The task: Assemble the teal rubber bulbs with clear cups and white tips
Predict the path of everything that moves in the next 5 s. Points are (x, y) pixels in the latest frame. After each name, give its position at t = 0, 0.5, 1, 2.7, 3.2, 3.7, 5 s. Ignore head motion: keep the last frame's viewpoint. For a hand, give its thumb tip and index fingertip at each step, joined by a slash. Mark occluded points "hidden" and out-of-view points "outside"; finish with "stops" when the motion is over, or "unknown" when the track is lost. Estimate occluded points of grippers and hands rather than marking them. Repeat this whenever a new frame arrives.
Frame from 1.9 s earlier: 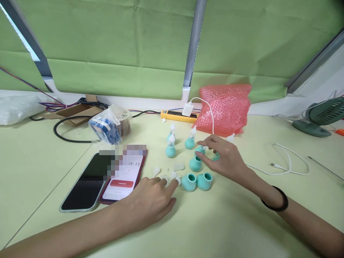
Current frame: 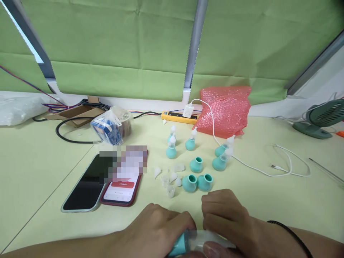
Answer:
teal rubber bulb: (178, 245) (178, 238) (172, 225) (171, 214) (169, 220) (167, 218) (164, 215)
clear plastic cup: (197, 241) (199, 238) (187, 215) (185, 207) (185, 212) (182, 212) (172, 208)
white nozzle tip: (218, 241) (214, 225) (195, 167) (186, 173) (186, 173) (186, 173) hidden
left hand: (200, 256)/(191, 253) (196, 250)/(194, 244) (179, 223)/(184, 229) (180, 217)/(187, 209) (176, 223)/(183, 215) (171, 225)/(173, 220) (168, 219)/(163, 225)
right hand: (207, 246)/(215, 247) (200, 201)/(218, 234) (193, 173)/(192, 168) unknown

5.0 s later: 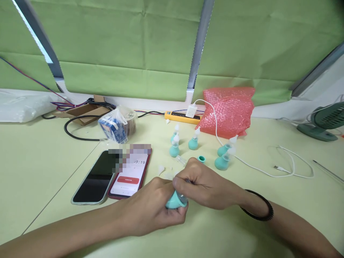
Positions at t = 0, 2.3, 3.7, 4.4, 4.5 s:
teal rubber bulb: (175, 201) (165, 152) stops
clear plastic cup: (182, 195) (189, 171) (175, 185) (179, 185) (178, 185)
left hand: (177, 205)/(174, 209) (167, 214)/(175, 214) (176, 191)/(185, 179) (182, 188)/(184, 183) unknown
right hand: (177, 185)/(198, 189) (182, 157)/(207, 168) (195, 188)/(195, 194) (197, 183)/(196, 190) (197, 182)/(194, 187)

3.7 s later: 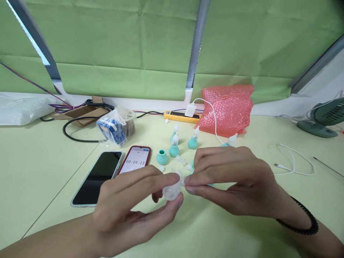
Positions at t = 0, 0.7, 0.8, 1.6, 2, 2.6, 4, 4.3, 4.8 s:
teal rubber bulb: (192, 143) (192, 143) (192, 143) (192, 143) (192, 143) (192, 143) (198, 142) (171, 184) (165, 192)
clear plastic cup: (172, 188) (176, 187) (175, 187) (173, 184) (171, 182) (168, 167) hidden hidden hidden
clear plastic cup: (195, 135) (195, 135) (195, 135) (195, 135) (195, 135) (195, 135) (202, 134) (182, 175) (180, 185)
white nozzle tip: (197, 130) (197, 130) (197, 130) (197, 130) (197, 130) (197, 130) (207, 128) (193, 166) (195, 177)
right hand: (193, 190)/(192, 196) (195, 185)/(193, 192) (194, 184)/(191, 190) (194, 181)/(197, 188) (196, 178)/(198, 179) (193, 162)/(191, 168) (205, 134)/(204, 131) (192, 174)/(193, 167) (190, 193)/(186, 180)

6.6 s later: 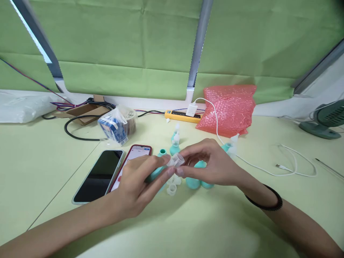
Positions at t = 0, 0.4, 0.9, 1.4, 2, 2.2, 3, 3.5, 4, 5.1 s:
teal rubber bulb: (156, 173) (167, 185) (171, 183) (172, 189) (171, 193) (174, 194) (171, 185) (197, 169) (169, 174) (172, 211)
clear plastic cup: (176, 161) (182, 162) (183, 164) (181, 170) (178, 168) (179, 168) (180, 161) (204, 145) (187, 163) (199, 139)
left hand: (169, 171)/(170, 169) (170, 171)/(179, 171) (172, 169)/(180, 171) (166, 175)/(175, 177) (167, 174)/(170, 180) (168, 175)/(177, 171) (169, 165)/(170, 168) (163, 167)/(167, 169) (180, 176)/(181, 171) (178, 226)/(177, 214)
right hand: (177, 176)/(171, 168) (180, 176)/(178, 166) (183, 175)/(181, 169) (182, 182)/(183, 178) (179, 180)/(180, 176) (179, 179)/(180, 176) (181, 168)/(180, 164) (201, 150)/(205, 150) (184, 167)/(189, 166) (194, 146)/(199, 143)

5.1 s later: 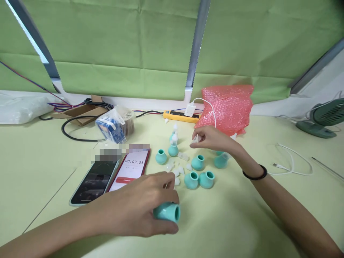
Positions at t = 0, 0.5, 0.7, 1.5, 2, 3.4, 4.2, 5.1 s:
teal rubber bulb: (167, 212) (176, 206) (177, 197) (175, 187) stops
teal rubber bulb: (220, 161) (220, 161) (220, 161) (209, 162) (169, 196) (159, 201) (158, 186) (153, 175)
clear plastic cup: hidden hidden hidden (233, 156) (184, 191) (171, 169) (162, 163) (164, 159)
white nozzle tip: hidden hidden hidden (257, 153) (201, 185) hidden hidden hidden
left hand: (173, 228)/(173, 215) (174, 212)/(175, 209) (176, 202)/(178, 196) (182, 194)/(187, 170) (188, 209)/(186, 202) (167, 174)/(174, 194) (161, 172)/(164, 185) (163, 170)/(169, 172)
right hand: (191, 146)/(196, 143) (195, 150)/(197, 144) (220, 149)/(220, 139) (252, 163)/(255, 155) (206, 196)/(205, 185) (180, 179)/(179, 179) (182, 174)/(177, 181) (179, 168)/(179, 174)

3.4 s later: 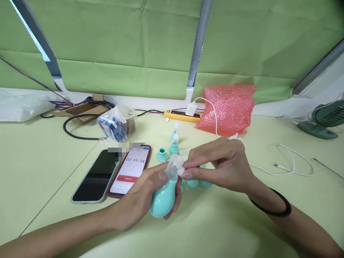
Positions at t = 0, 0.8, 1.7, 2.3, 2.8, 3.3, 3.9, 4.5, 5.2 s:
teal rubber bulb: (163, 199) (161, 184) (156, 173) (157, 164) (166, 178) (174, 193) (159, 172) (163, 181) (161, 174)
clear plastic cup: (175, 167) (166, 160) (167, 157) (159, 140) (181, 168) (186, 188) (199, 137) (198, 144) hidden
left hand: (171, 171)/(178, 192) (165, 169)/(167, 182) (167, 167)/(173, 170) (165, 149)/(165, 152) (180, 176)/(178, 182) (190, 202)/(185, 202) (171, 178)/(165, 173) (163, 182)/(165, 180) (164, 175)/(171, 171)
right hand: (184, 177)/(183, 177) (186, 172)/(182, 178) (182, 165)/(183, 171) (188, 156)/(185, 162) (175, 162)/(179, 163) (174, 175)/(197, 184) (191, 143)/(202, 142) (194, 148)/(198, 146) (185, 143)/(186, 133)

